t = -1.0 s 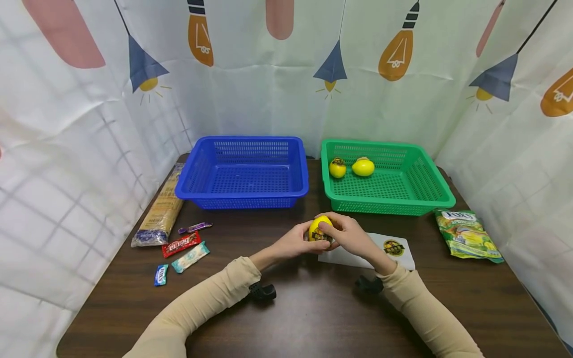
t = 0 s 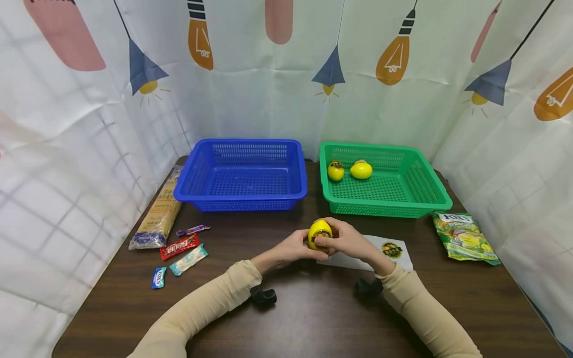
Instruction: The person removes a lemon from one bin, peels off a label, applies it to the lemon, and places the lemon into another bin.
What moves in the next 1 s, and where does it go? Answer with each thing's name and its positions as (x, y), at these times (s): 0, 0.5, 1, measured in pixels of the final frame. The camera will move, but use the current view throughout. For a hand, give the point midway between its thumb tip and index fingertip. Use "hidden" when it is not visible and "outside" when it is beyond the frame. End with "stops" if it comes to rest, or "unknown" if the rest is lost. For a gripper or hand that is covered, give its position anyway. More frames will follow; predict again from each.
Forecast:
yellow lemon with dark sticker: (320, 234) (359, 173) (380, 150)
left hand: (319, 249) (318, 221) (324, 202)
right hand: (306, 232) (348, 166) (370, 141)

